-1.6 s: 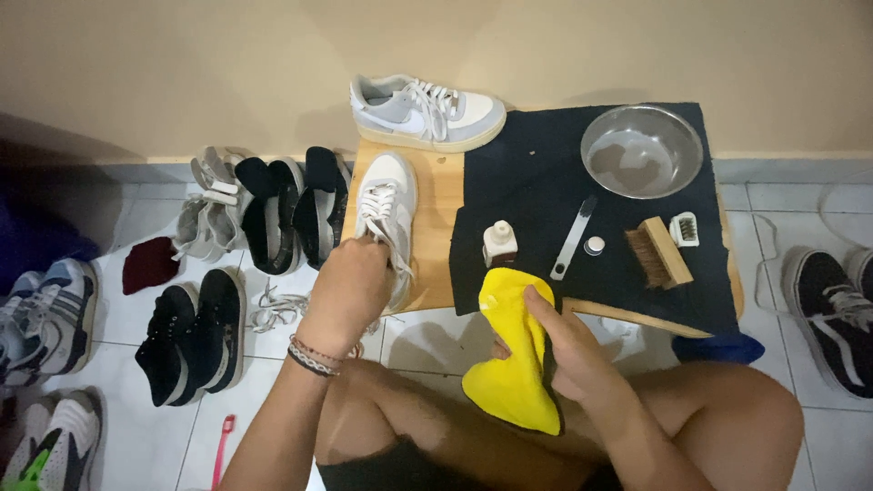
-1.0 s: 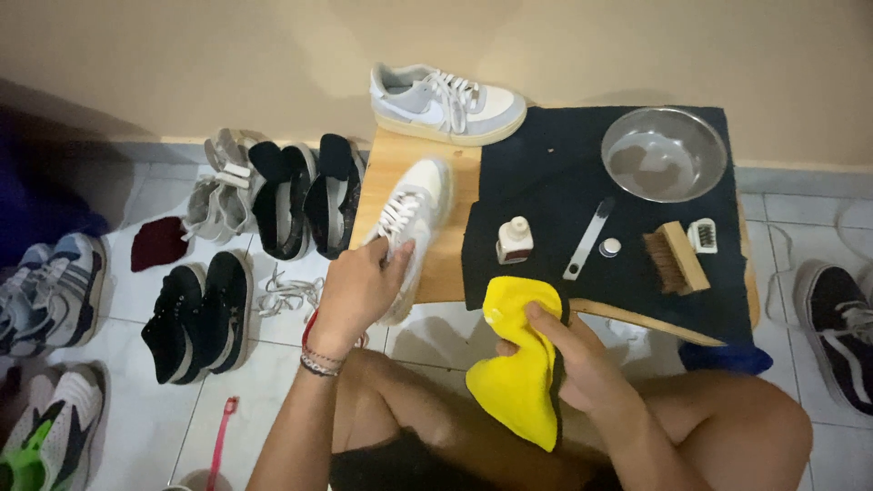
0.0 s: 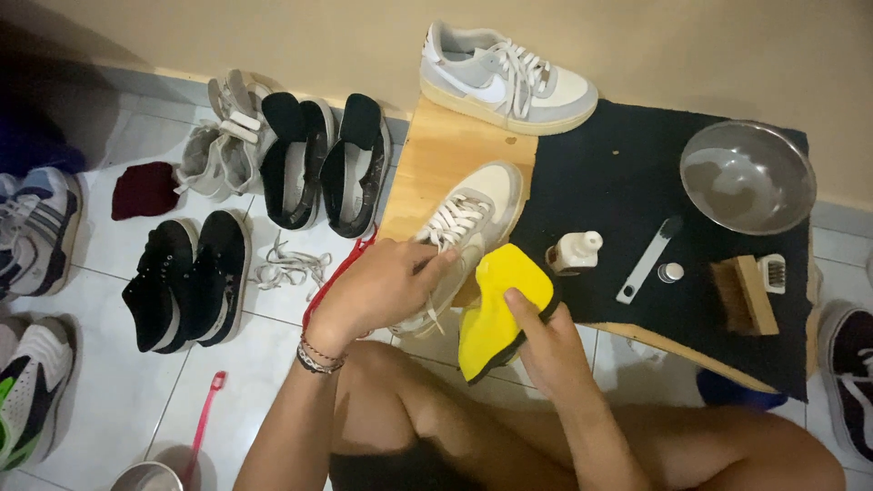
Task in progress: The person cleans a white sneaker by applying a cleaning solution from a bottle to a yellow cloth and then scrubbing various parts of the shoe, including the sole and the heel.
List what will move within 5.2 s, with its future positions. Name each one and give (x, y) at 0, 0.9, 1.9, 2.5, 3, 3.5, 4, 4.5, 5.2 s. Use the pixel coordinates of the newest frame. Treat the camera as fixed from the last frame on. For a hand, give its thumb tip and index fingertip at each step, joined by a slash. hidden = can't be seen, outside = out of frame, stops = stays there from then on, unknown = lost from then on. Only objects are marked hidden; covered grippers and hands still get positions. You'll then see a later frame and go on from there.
yellow and grey cloth: (501, 308) (509, 339) (506, 350) (498, 306) (488, 308) stops
right hand: (517, 301)/(505, 289) (539, 299)/(518, 288) (533, 329)/(507, 307) (512, 303)/(493, 292) (501, 301)/(488, 293) (496, 306)/(484, 297) (500, 306)/(489, 298) stops

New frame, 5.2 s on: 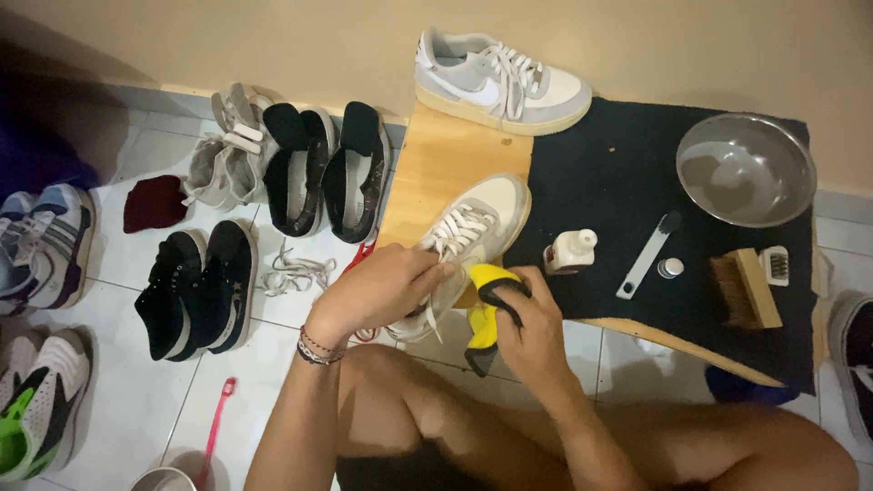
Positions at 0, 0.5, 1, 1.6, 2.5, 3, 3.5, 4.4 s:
yellow and grey cloth: (488, 312) (487, 314) (491, 314) (488, 323) (468, 343) (465, 348) (458, 348) (459, 334)
right hand: (502, 301)/(491, 294) (501, 306)/(490, 299) (508, 303)/(496, 295) (498, 319)/(487, 309) (478, 355)/(471, 335) (460, 372)/(457, 349) (458, 365)/(454, 349) (461, 354)/(460, 326)

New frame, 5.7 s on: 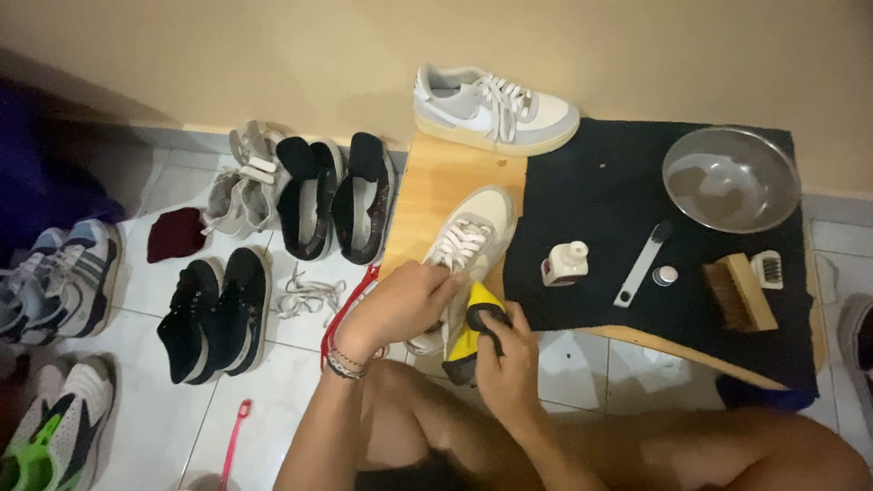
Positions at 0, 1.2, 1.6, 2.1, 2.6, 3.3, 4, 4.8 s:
yellow and grey cloth: (472, 330) (489, 319) stops
right hand: (486, 329)/(479, 311) (498, 306)/(490, 293) (498, 317)/(490, 304) (505, 310)/(498, 297) (502, 309)/(491, 293) (506, 311)/(497, 299) (499, 315)/(487, 302) (501, 312)/(492, 297)

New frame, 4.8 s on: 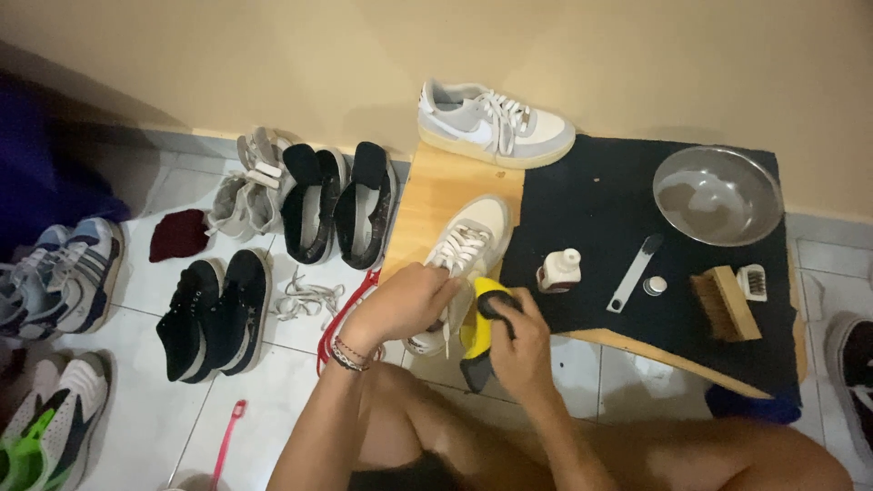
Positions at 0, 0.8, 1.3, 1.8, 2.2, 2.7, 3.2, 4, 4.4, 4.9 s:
yellow and grey cloth: (483, 327) (486, 332) (485, 345) (477, 355) (475, 345) (468, 358) (462, 357) (476, 416) (505, 464) (505, 465)
left hand: (456, 281)/(442, 299) (458, 281)/(441, 299) (460, 281)/(443, 299) (462, 284)/(439, 302) (461, 284)/(439, 299) (465, 283)/(443, 303) (463, 283)/(440, 298) (472, 284)/(444, 305) (448, 302)/(438, 304) (433, 304)/(427, 307)
right hand: (496, 317)/(488, 302) (501, 319)/(494, 304) (503, 320)/(494, 302) (491, 330)/(485, 307) (496, 314)/(490, 292) (485, 342)/(477, 321) (482, 353)/(475, 328) (516, 384)/(495, 384) (557, 391)/(538, 418) (541, 403)/(529, 420)

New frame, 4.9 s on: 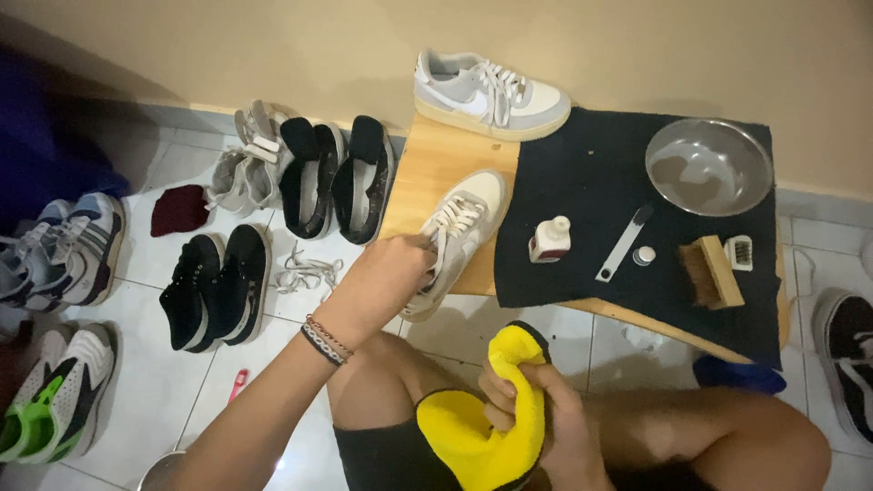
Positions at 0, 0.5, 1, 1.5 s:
white and grey sneaker: (452, 237) (452, 235) (438, 224) (432, 231)
yellow and grey cloth: (491, 416) (493, 397) (481, 368) (490, 355)
left hand: (426, 270)/(420, 273) (441, 281)/(421, 293) (451, 294)/(452, 279) (497, 276)/(465, 288)
right hand: (527, 360)/(515, 375) (511, 348)/(500, 355) (500, 342)/(496, 323) (503, 333)/(502, 306)

